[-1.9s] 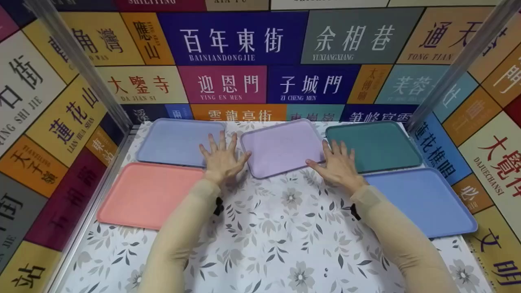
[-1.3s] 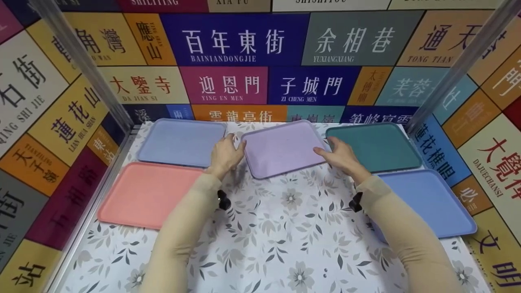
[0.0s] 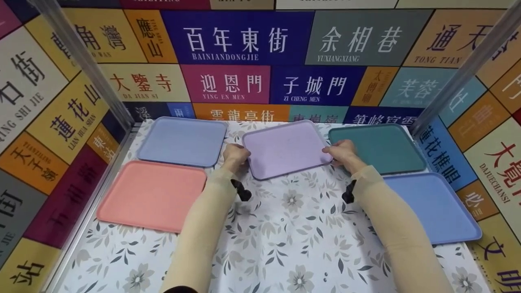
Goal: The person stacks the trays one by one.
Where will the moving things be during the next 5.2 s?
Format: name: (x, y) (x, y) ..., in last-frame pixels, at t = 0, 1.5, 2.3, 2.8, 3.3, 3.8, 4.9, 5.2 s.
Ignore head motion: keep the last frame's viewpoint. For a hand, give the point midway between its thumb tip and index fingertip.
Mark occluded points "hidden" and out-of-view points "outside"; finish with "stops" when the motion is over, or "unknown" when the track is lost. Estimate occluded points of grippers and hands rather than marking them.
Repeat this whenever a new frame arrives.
lilac tray: (287, 150) (285, 148) (285, 141) (288, 139) (290, 140) (292, 142) (277, 161) (277, 159)
right hand: (333, 146) (335, 150) (329, 142) (318, 146) (317, 148) (323, 148) (315, 150) (314, 148)

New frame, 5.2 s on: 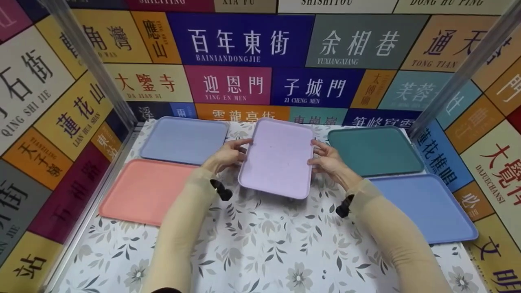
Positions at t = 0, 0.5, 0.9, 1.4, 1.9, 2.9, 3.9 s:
left hand: (256, 147) (256, 146) (254, 147) (253, 149) (253, 150) (242, 150) (186, 147)
right hand: (313, 148) (313, 146) (310, 146) (307, 149) (308, 150) (292, 148) (240, 167)

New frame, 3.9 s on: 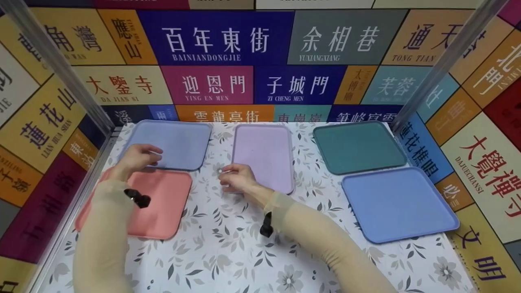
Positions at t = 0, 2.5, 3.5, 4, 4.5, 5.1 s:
coral pink tray: (148, 201) (141, 194) (153, 174) (174, 163) (198, 156) (211, 152)
right hand: (225, 171) (185, 195) (208, 172) (229, 156) (247, 147) (260, 148)

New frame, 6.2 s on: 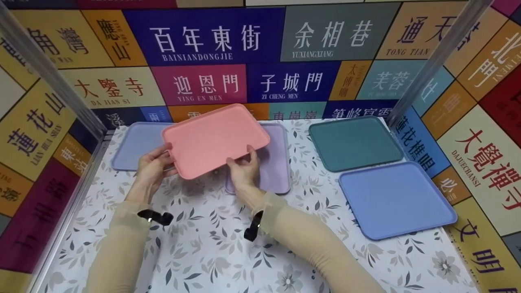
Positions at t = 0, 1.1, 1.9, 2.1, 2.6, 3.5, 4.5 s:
coral pink tray: (216, 141) (220, 146) (231, 151) (237, 148) (254, 142) (260, 154) (257, 157)
left hand: (179, 147) (184, 139) (207, 140) (213, 140) (228, 138) (236, 151) (236, 151)
right hand: (244, 149) (250, 155) (268, 150) (274, 146) (287, 137) (293, 149) (291, 150)

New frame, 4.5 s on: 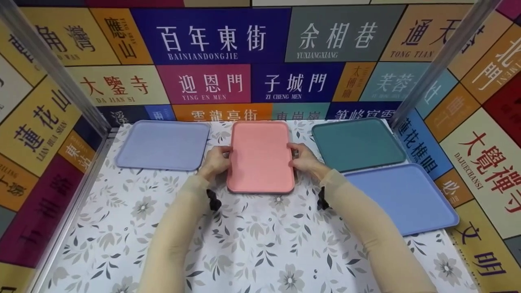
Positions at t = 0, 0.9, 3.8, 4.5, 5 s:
coral pink tray: (260, 156) (241, 152) stops
bright blue tray: (405, 198) (405, 198) (388, 198) (386, 194) (380, 185)
left hand: (240, 150) (239, 147) (350, 193) (347, 185) (335, 176)

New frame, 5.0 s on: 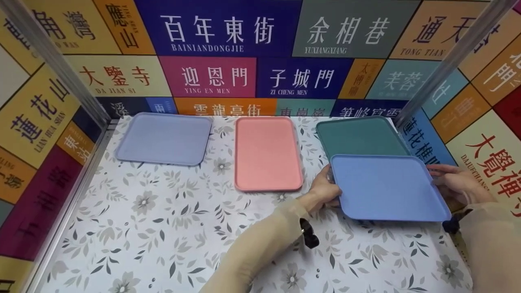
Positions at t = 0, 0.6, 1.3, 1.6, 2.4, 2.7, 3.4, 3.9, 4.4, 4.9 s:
bright blue tray: (388, 186) (365, 167) (340, 156) (331, 146) (321, 134) (318, 133) (316, 137) (295, 149) (288, 153) (281, 150)
left hand: (339, 174) (318, 153) (291, 145) (282, 142) (279, 141) (276, 142) (273, 144) (266, 134) (261, 142) (253, 141)

